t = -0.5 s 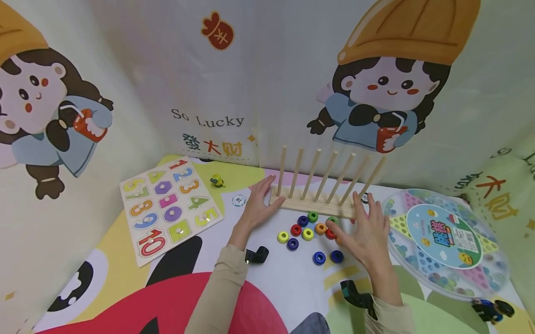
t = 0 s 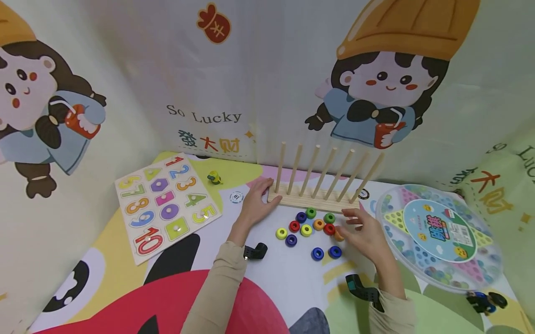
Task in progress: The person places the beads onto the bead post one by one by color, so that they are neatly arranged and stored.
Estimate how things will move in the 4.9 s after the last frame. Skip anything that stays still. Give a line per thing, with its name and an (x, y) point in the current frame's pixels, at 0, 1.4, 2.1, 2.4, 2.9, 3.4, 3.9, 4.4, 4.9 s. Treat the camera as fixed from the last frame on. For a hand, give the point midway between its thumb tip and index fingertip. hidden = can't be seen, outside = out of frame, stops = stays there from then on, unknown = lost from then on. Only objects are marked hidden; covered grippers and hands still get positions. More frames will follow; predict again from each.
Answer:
orange bead: (339, 236) (322, 170) (289, 138) (287, 139) (276, 190) stops
orange bead: (318, 225) (318, 225) (318, 225) (318, 225) (318, 225) (318, 225) (319, 224) (319, 222) (313, 189)
right hand: (342, 222) (320, 171) (283, 138) (282, 139) (301, 151) (319, 208) (320, 224) (319, 223) (311, 191)

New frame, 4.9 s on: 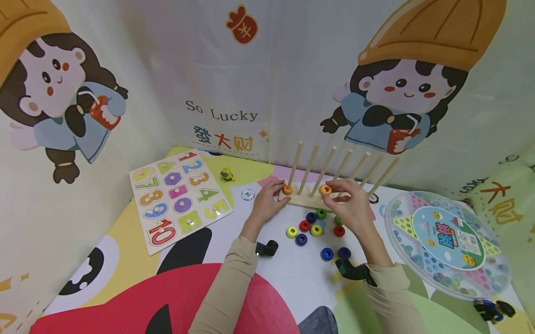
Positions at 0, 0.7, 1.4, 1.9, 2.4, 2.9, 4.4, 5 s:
orange bead: (325, 190) (321, 141) (300, 192) (300, 192) (300, 192) (299, 192) (300, 144) (289, 186)
right hand: (326, 192) (322, 140) (333, 162) (343, 208) (339, 212) (305, 194) (302, 140) (324, 197)

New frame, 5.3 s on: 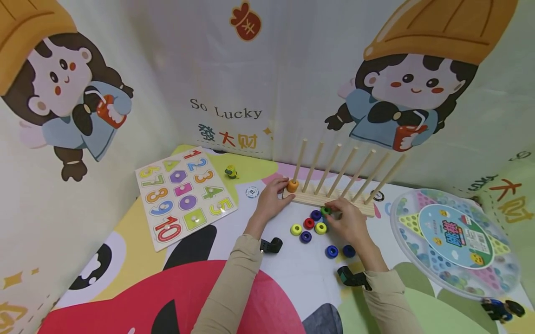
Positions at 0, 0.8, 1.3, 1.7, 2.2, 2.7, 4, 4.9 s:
green bead: (326, 211) (322, 187) (325, 156) (325, 139) (304, 191) stops
green bead: (343, 218) (343, 218) (343, 218) (343, 218) (343, 218) (343, 218) (339, 214) (327, 170)
right hand: (327, 213) (324, 190) (326, 158) (325, 139) (338, 148) (349, 194) (340, 216) (326, 171)

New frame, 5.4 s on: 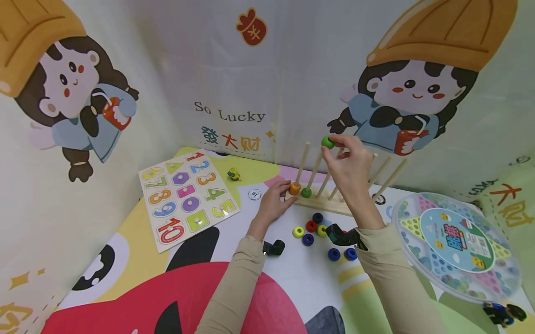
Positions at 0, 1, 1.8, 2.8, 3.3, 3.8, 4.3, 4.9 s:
green bead: (328, 142) (307, 190) stops
red bead: (344, 234) (344, 234) (345, 230) (345, 162) (345, 146) (318, 196) stops
right hand: (328, 142) (344, 206) (344, 232) (349, 163) (349, 144) (348, 144) (350, 165) (323, 211)

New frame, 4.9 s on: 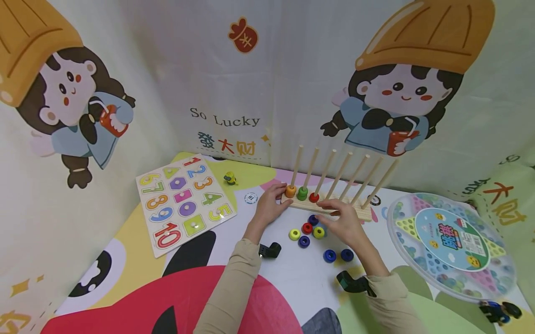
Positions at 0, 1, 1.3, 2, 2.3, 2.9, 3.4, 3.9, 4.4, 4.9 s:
red bead: (307, 228) (307, 227) (307, 220) (323, 192) (336, 173) (341, 149) (315, 194) stops
right hand: (317, 212) (305, 229) (305, 222) (323, 192) (335, 174) (342, 150) (338, 148) (333, 180) (324, 212) (313, 221)

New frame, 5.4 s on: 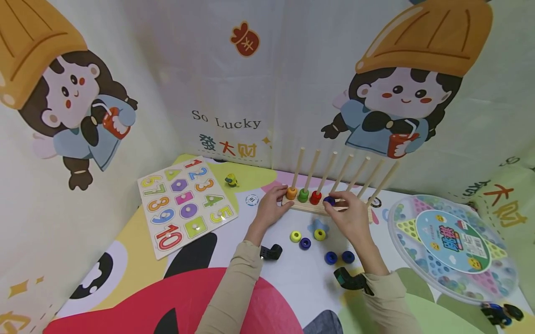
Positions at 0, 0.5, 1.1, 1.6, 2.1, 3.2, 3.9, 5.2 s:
dark purple bead: (329, 201) (347, 180) (358, 154) (330, 198) stops
dark purple bead: (305, 243) (305, 243) (305, 243) (305, 243) (305, 243) (305, 243) (320, 210) (355, 154)
right hand: (328, 201) (347, 178) (359, 153) (356, 152) (339, 187) (303, 248) (320, 212) (359, 154)

